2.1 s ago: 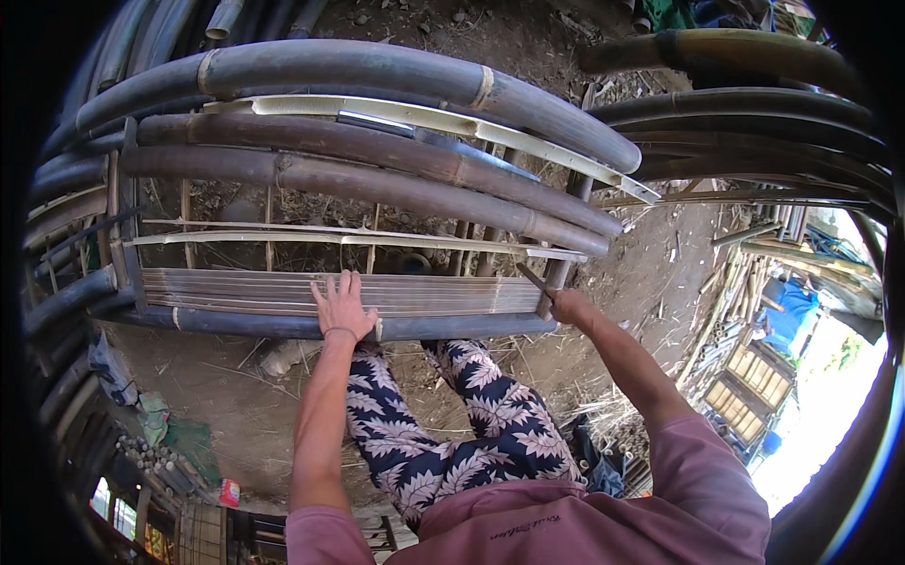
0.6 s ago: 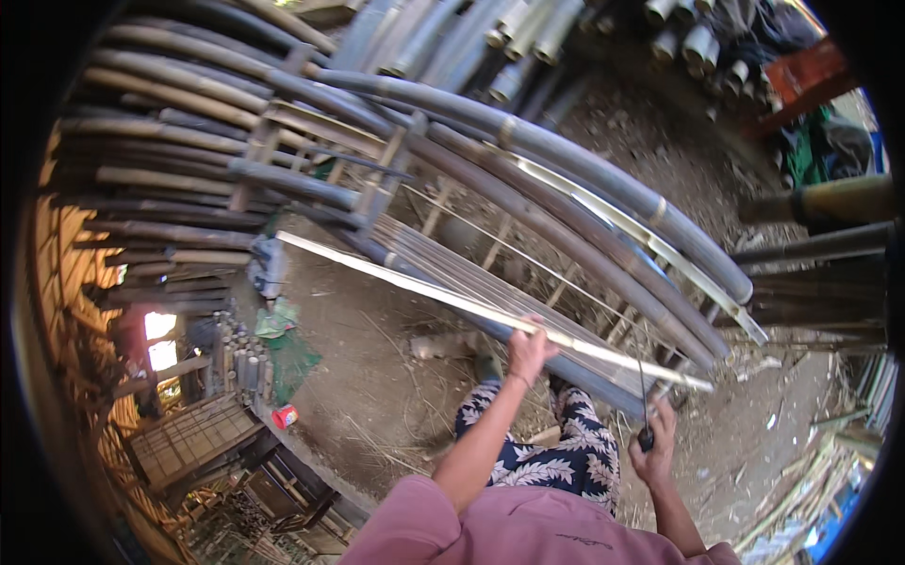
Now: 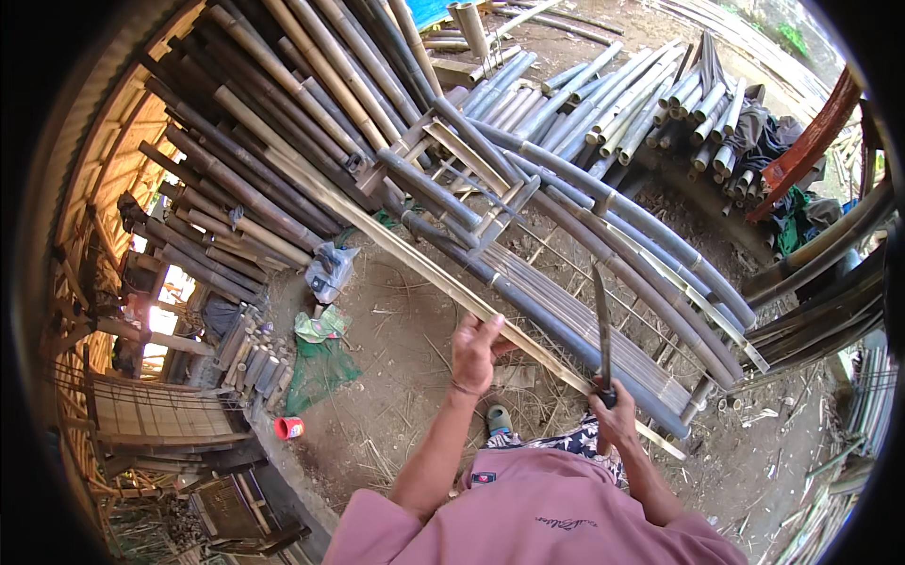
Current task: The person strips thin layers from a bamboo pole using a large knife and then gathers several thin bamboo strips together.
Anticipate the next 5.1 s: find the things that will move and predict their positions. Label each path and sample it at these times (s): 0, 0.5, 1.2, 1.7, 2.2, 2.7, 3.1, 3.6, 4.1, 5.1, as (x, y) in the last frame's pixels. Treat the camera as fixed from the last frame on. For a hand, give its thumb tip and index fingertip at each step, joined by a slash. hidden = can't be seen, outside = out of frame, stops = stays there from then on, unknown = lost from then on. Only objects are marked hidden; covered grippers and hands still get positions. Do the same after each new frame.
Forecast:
large knife: (604, 342) (543, 381) (602, 440) (557, 412) (505, 409) (494, 380) (481, 364) (495, 376) (525, 394) (433, 390)
long flat bamboo strip: (452, 288) (331, 307) (400, 356) (406, 343) (416, 342) (463, 340) (479, 336) (485, 344) (471, 364) (451, 363)
left hand: (498, 321)/(500, 314) (389, 305)/(391, 311) (466, 353)/(463, 347) (417, 340)/(409, 326) (417, 341)/(410, 334) (432, 344)/(437, 338) (389, 334)/(411, 330) (396, 328)/(414, 337) (390, 339)/(413, 350) (389, 410)/(418, 389)
right hand: (590, 399)/(596, 383) (549, 428)/(560, 401) (596, 472)/(608, 457) (570, 457)/(578, 440) (533, 446)/(538, 430) (507, 407)/(518, 404) (494, 385)/(502, 385) (506, 393)/(513, 392) (532, 408)/(541, 408) (467, 405)/(477, 404)

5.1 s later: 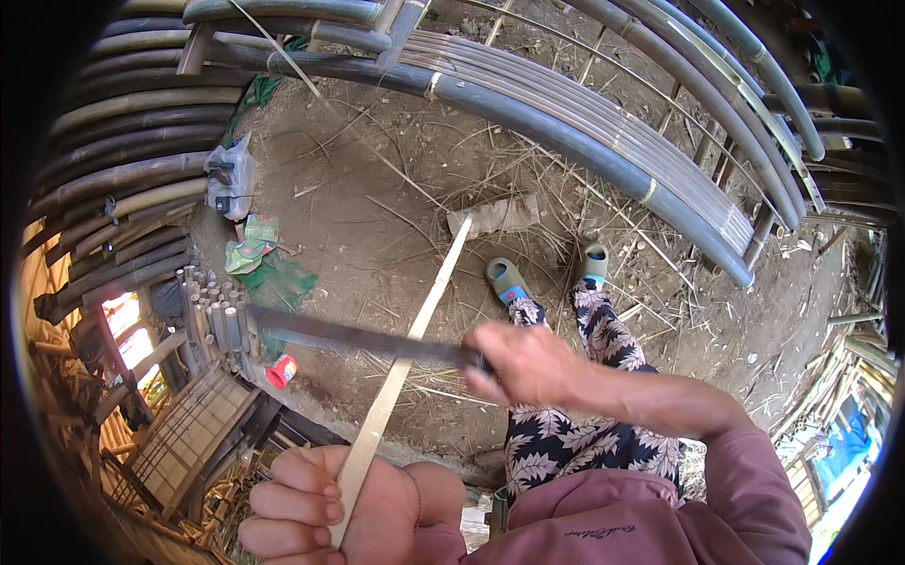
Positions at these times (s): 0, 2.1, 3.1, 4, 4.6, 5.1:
large knife: (396, 347) (492, 241) (510, 236) (488, 240) (518, 238) (487, 367)
long flat bamboo strip: (393, 381) hidden (460, 333) (461, 305) (423, 329) outside
right hand: (471, 360)/(488, 341) (504, 258)/(510, 255) (534, 253)/(551, 255) (504, 248)/(519, 248) (536, 260)/(550, 266) (561, 414)/(564, 387)

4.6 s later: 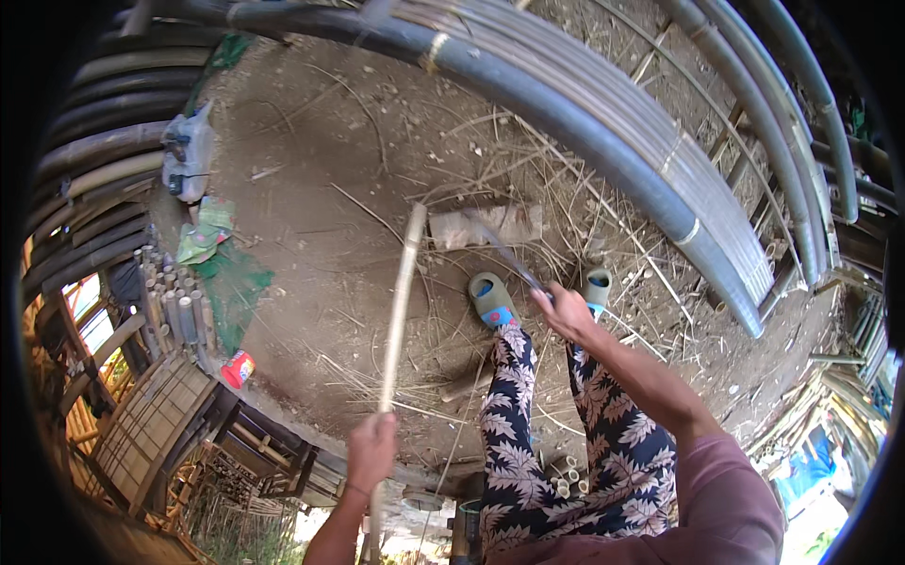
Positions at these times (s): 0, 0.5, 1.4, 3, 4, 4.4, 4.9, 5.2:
large knife: (515, 263) (487, 553) (659, 507) hidden hidden hidden hidden hidden
long flat bamboo strip: (389, 379) hidden outside hidden hidden hidden outside outside
right hand: (535, 295)/(550, 299) outside/(579, 546) (567, 543)/(567, 514) unknown

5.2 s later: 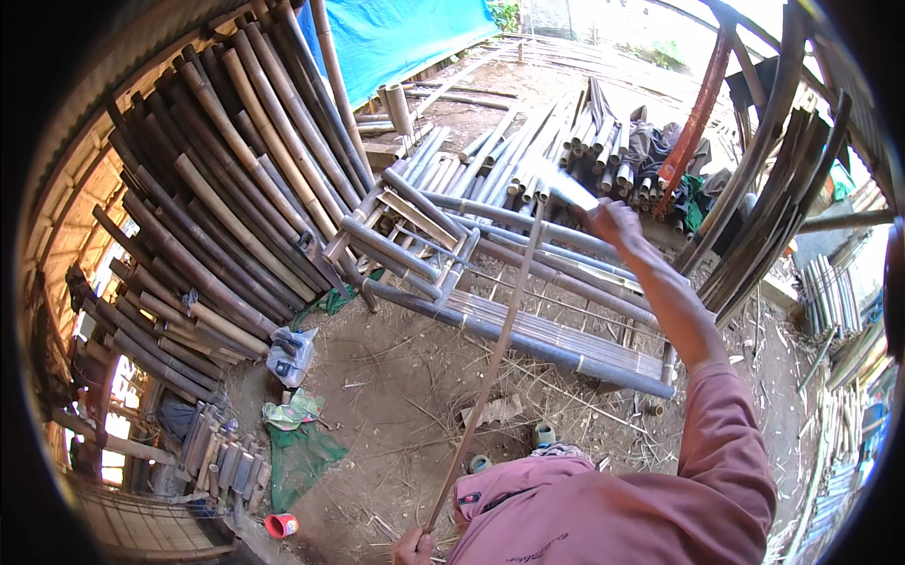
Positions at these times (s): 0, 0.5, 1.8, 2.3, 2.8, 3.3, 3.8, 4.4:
large knife: (571, 189) (447, 312) (528, 211) (546, 185) (460, 277) (446, 327) (527, 227) (620, 160)
long flat bamboo strip: (496, 360) (449, 324) (496, 329) (495, 340) (441, 342) (461, 345) (509, 351) (527, 371)
left hand: (424, 533)/(429, 524) (442, 380)/(455, 384) (441, 508)/(447, 491) (432, 532)/(443, 541) (423, 418)/(448, 406) (444, 395)/(465, 379) (451, 506)/(473, 488) (429, 554)/(452, 552)
right hand: (578, 216)/(598, 222) (479, 336)/(502, 328) (539, 250)/(541, 255) (562, 215)/(569, 220) (498, 312)/(518, 301) (474, 351)/(501, 336) (546, 257)/(563, 262) (622, 176)/(634, 191)

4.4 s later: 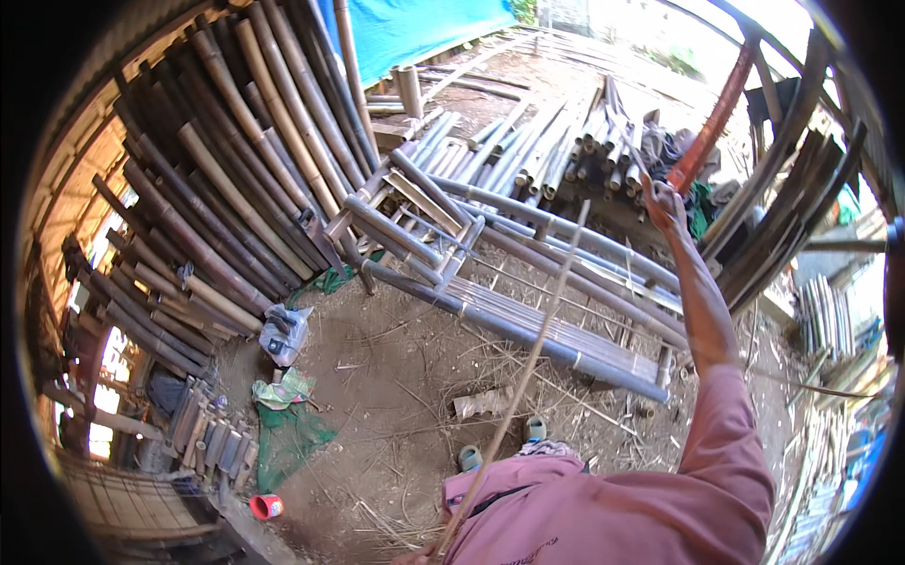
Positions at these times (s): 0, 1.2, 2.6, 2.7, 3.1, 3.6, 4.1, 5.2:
large knife: (636, 160) (528, 225) (494, 305) (528, 292) (546, 209) (441, 349) (452, 377) (564, 229)
long flat bamboo strip: (530, 364) (506, 320) (402, 383) (430, 378) (505, 302) (462, 306) (488, 308) (531, 329)
left hand: (421, 547)/(445, 546) (455, 484)/(467, 471) (420, 367)/(419, 344) (446, 371)/(449, 352) (458, 425)/(461, 411) (457, 387)/(466, 401) (469, 420)/(477, 419) (455, 501)/(460, 490)
right hand: (638, 176)/(647, 192) (547, 250)/(564, 253) (475, 336)/(476, 351) (488, 314)/(486, 328) (520, 245)/(524, 258) (473, 365)/(498, 343) (493, 356)/(515, 344) (575, 255)/(597, 262)

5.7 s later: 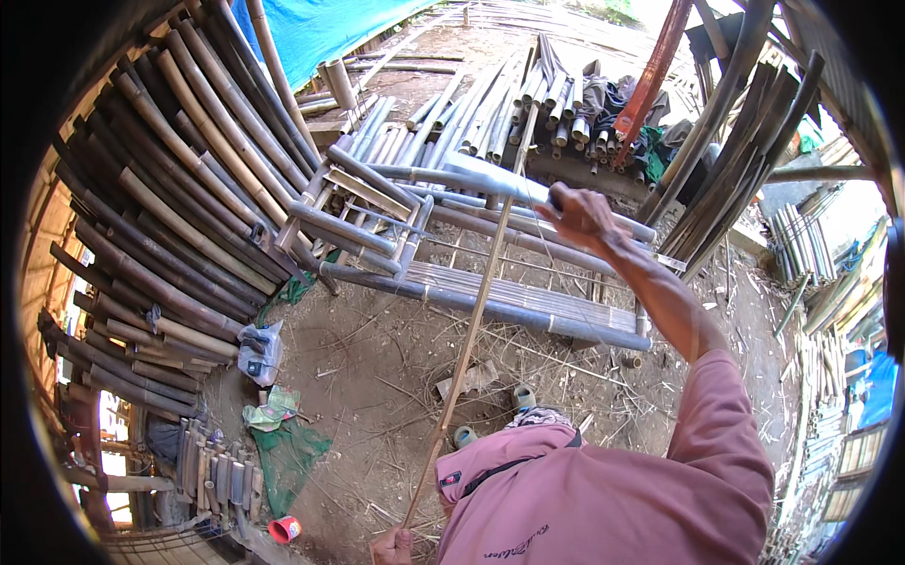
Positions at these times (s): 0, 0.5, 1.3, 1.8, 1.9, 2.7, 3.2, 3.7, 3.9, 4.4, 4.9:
large knife: (509, 184) (612, 113) (425, 280) (454, 278) (480, 215) (502, 193) (548, 154) (638, 90) (484, 178) (423, 286) (451, 246)
long flat bamboo strip: (479, 304) (510, 312) (449, 289) (472, 295) (489, 289) (499, 288) (512, 310) (452, 336) (430, 342) (435, 289) (465, 284)
left hand: (409, 534)/(409, 527) (409, 551)/(407, 541) (443, 379)/(443, 355) (455, 405)/(454, 380) (459, 413)/(457, 387) (446, 492)/(447, 465) (415, 542)/(420, 533) (405, 520)/(413, 521) (418, 432)/(423, 423) (432, 377)/(445, 363) (449, 399)/(461, 381)
right hand: (538, 204)/(561, 200) (601, 128)/(621, 141) (463, 310)/(490, 293) (487, 296)/(509, 282) (497, 262)/(520, 260) (534, 220)/(557, 218) (575, 188)/(592, 187) (638, 120)/(640, 141) (521, 215)/(531, 216) (455, 323)/(476, 309) (477, 293)/(498, 282)

